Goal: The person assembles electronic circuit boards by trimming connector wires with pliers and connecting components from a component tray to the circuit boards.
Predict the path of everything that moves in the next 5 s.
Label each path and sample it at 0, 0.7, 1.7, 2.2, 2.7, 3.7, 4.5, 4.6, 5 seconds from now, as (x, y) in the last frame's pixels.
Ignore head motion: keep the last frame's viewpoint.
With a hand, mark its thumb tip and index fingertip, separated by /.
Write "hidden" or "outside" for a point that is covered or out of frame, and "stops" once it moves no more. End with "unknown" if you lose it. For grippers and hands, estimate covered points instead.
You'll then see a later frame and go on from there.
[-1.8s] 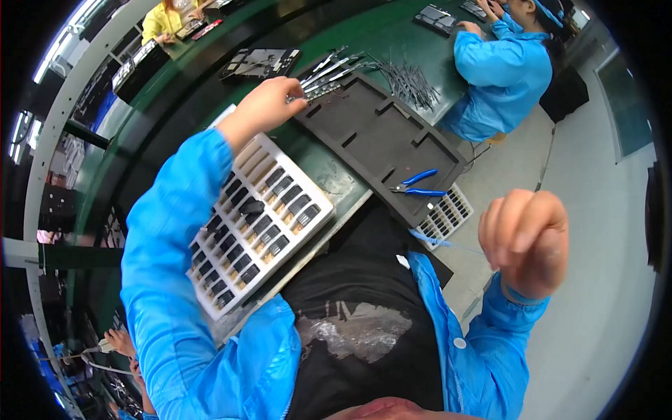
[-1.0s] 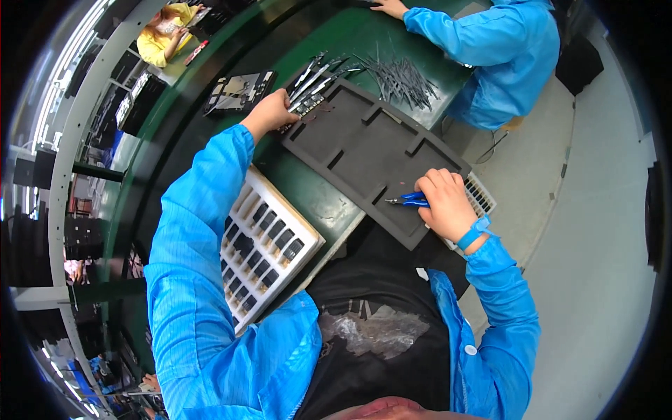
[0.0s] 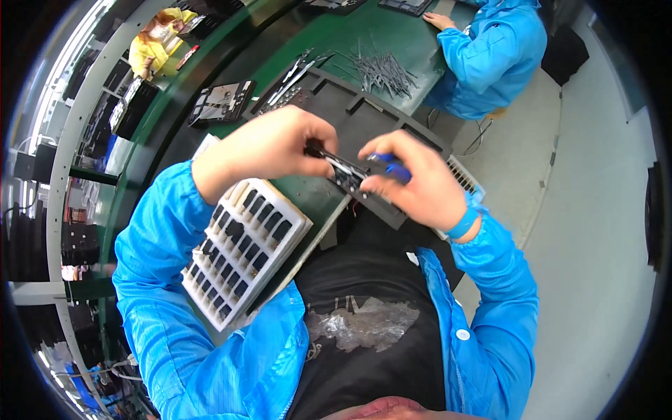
blue-handled cutting pliers: (391, 166) (411, 188) (396, 216) (393, 214) (391, 211) (390, 209) (395, 205) (400, 201) (413, 197)
batch of circuit boards with ribbon cables: (344, 174) (364, 166) (345, 154) (342, 151) (341, 149) (349, 148) (372, 140) (381, 138) (401, 129)
left hand: (322, 171)/(321, 157) (368, 200)/(364, 186) (346, 159)/(351, 173) (350, 161)/(350, 172) (350, 159)/(349, 172) (346, 153)/(356, 163) (364, 145)/(369, 158) (377, 150)/(375, 159) (371, 120)/(356, 134)
right hand: (371, 182)/(382, 159) (380, 199)/(392, 195) (398, 226)/(397, 200) (398, 222)/(396, 197) (398, 218)/(396, 192) (400, 221)/(395, 198) (392, 218)/(387, 207) (397, 213)/(394, 201) (408, 205)/(405, 198)

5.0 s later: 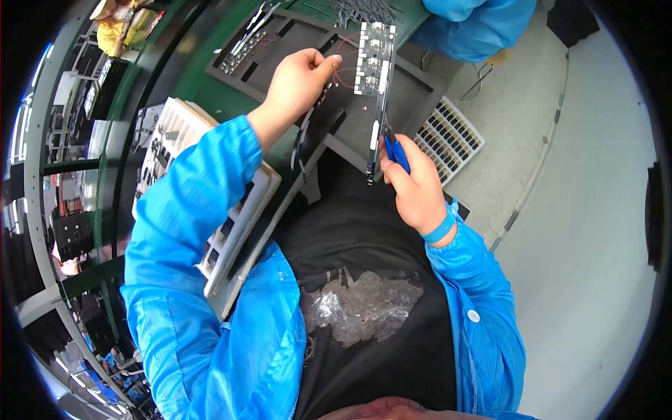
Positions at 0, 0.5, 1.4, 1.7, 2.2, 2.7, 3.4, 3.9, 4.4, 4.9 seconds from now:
blue-handled cutting pliers: (394, 148) (403, 155) (368, 144) (354, 128) (368, 133) (371, 130) (376, 130) (376, 136) (397, 131) (397, 147)
batch of circuit boards with ribbon cables: (375, 68) (386, 80) (333, 55) (311, 52) (324, 59) (329, 62) (346, 60) (349, 60) (401, 51) (388, 69)
small bunch of circuit boards with ribbon cables: (327, 89) (339, 87) hidden hidden hidden hidden hidden hidden (351, 77) (351, 77)
small bunch of circuit boards with ribbon cables: hidden hidden hidden hidden hidden hidden hidden hidden (312, 85) (328, 87)
left hand: (340, 60)/(324, 78) (344, 58)/(330, 58) (338, 50)/(337, 70) (315, 42)/(324, 53) (332, 52)/(336, 60) (338, 54)/(340, 64) (350, 67)/(351, 82) (349, 67)/(354, 86) (316, 55)/(313, 79) (351, 71)/(330, 70)
right hand: (387, 158)/(383, 149) (398, 164)/(391, 156) (365, 154)/(360, 138) (354, 143)/(349, 116) (366, 148)/(363, 122) (370, 144)/(369, 120) (372, 142)/(370, 125) (361, 154)/(342, 141) (389, 142)/(371, 129) (387, 161)/(376, 147)

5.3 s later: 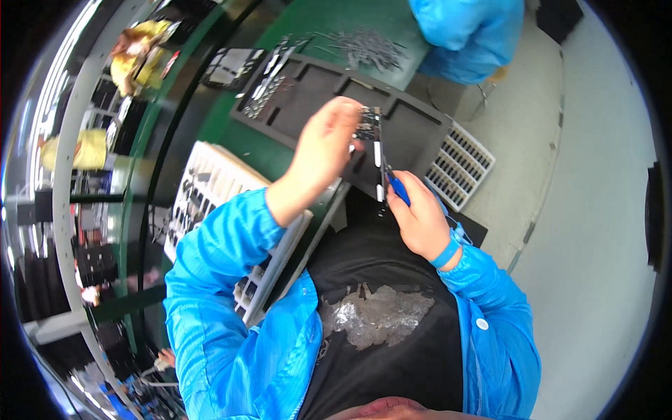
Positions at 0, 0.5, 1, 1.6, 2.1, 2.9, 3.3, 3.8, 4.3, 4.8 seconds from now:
blue-handled cutting pliers: (396, 185) (387, 184) (388, 176) (386, 179) (397, 169) (432, 121) (385, 32) (376, 24) (396, 142) (385, 153)
batch of circuit boards with ribbon cables: (368, 125) (355, 128) (360, 127) (362, 128) (350, 130) (351, 126) (352, 126) (353, 126) (357, 121) (358, 120)
thin black panel edge strip: hidden hidden hidden hidden (392, 166) (420, 116) (377, 38) hidden hidden hidden
left hand: (346, 100)/(366, 118) (359, 118)/(356, 135) (364, 131)/(360, 146) (363, 119)/(369, 144) (346, 104)/(346, 132) (352, 139)/(325, 130) (350, 151)/(320, 144) (360, 151)/(338, 146) (365, 141)/(344, 144) (358, 138)/(344, 141)
right hand: (393, 196)/(390, 179) (386, 194)/(381, 178) (386, 188)/(386, 166) (379, 197)/(365, 186) (390, 187)/(375, 177) (425, 137)/(410, 125) (386, 45)/(388, 42) (389, 30)/(391, 7) (409, 141)/(397, 125) (394, 146)/(388, 130)

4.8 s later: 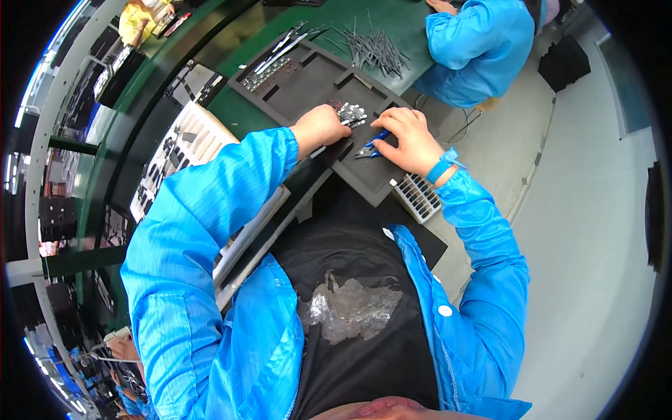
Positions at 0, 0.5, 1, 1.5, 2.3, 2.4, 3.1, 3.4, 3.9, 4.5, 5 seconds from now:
batch of circuit boards with ribbon cables: (350, 115) (351, 112) (349, 108) (352, 138) (245, 233) (233, 242) (170, 262) (163, 258) (168, 243) (178, 237) (182, 237)
small black wired module: hidden hidden hidden hidden (196, 219) (196, 219) (194, 211) (217, 198) stops
left hand: (346, 132)/(331, 133) (351, 124)/(340, 132) (353, 113)/(347, 122) (347, 154)/(345, 161) (241, 231)/(279, 245) (223, 244)/(268, 254) (166, 263)/(188, 252) (162, 261)/(181, 254) (173, 244)/(188, 237) (186, 240)/(200, 232) (186, 236)/(203, 226)
right hand: (381, 143)/(378, 127) (383, 134)/(384, 128) (388, 117)/(385, 116) (387, 112)/(340, 124) (233, 210)/(223, 225) (218, 222)/(212, 235) (200, 211)/(190, 198) (223, 203)/(213, 193) (218, 202)/(207, 197) (208, 218)/(204, 220) (207, 227)/(207, 226)

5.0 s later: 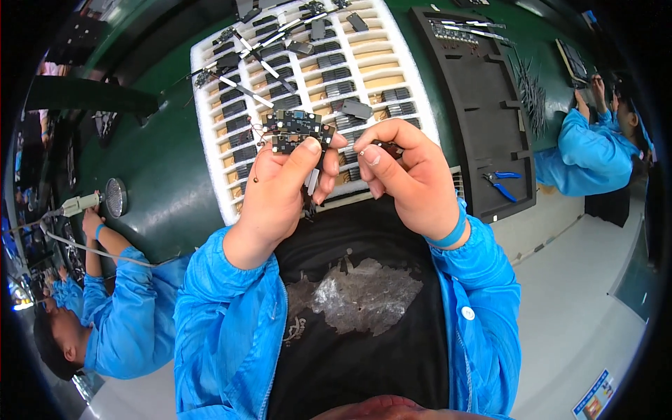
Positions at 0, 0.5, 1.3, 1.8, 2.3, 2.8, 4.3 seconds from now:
batch of circuit boards with ribbon cables: (296, 130) (298, 131) (302, 132) (296, 129) (290, 130) (282, 131) (277, 139)
small black wired module: (390, 150) (389, 150) (375, 162) (377, 160) (376, 161) (371, 162) (368, 156)
left hand: (312, 135)/(338, 135) (324, 144)/(339, 149) (334, 150)/(338, 167) (333, 140)/(338, 159) (332, 141)/(331, 164) (322, 134)/(321, 165) (330, 144)/(324, 137)
right hand: (368, 149)/(358, 145) (361, 155)/(360, 145) (355, 160)/(361, 149) (361, 157)/(369, 146) (360, 155)/(367, 144) (359, 159)/(365, 147) (354, 162)/(361, 149)

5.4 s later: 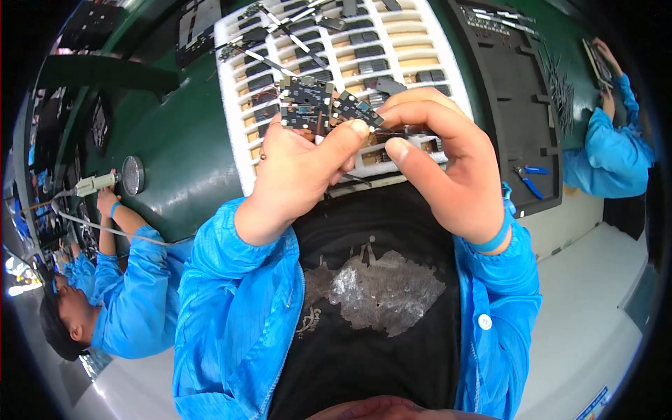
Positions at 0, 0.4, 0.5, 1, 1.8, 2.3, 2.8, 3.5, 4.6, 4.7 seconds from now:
batch of circuit boards with ribbon cables: (307, 104) (255, 118) (232, 130) (160, 157) (156, 201) (165, 176) (207, 133) (289, 111) (285, 94) (287, 94)
single circuit board with ribbon cable: (357, 111) (289, 120) (269, 128) (160, 109) (168, 11) (160, 37) hidden hidden hidden hidden
small black wired module: (418, 130) (330, 153) (307, 134) (198, 119) (174, 21) (167, 48) hidden hidden hidden hidden
left hand: (358, 125)/(355, 133) (293, 135)/(294, 145) (270, 143)/(275, 149) (176, 157)/(198, 150) (161, 190)/(167, 179) (175, 174)/(184, 156) (245, 146)/(255, 160) (332, 132)/(336, 148) (299, 113)/(334, 122) (305, 112)/(336, 118)
right hand: (398, 145)/(392, 126) (307, 138)/(328, 139) (282, 138)/(309, 138) (157, 98)/(183, 110) outside/(166, 7) (161, 30)/(168, 37) (174, 143)/(207, 129) (286, 115)/(288, 86) (406, 95)/(402, 71) (405, 98)/(400, 76)

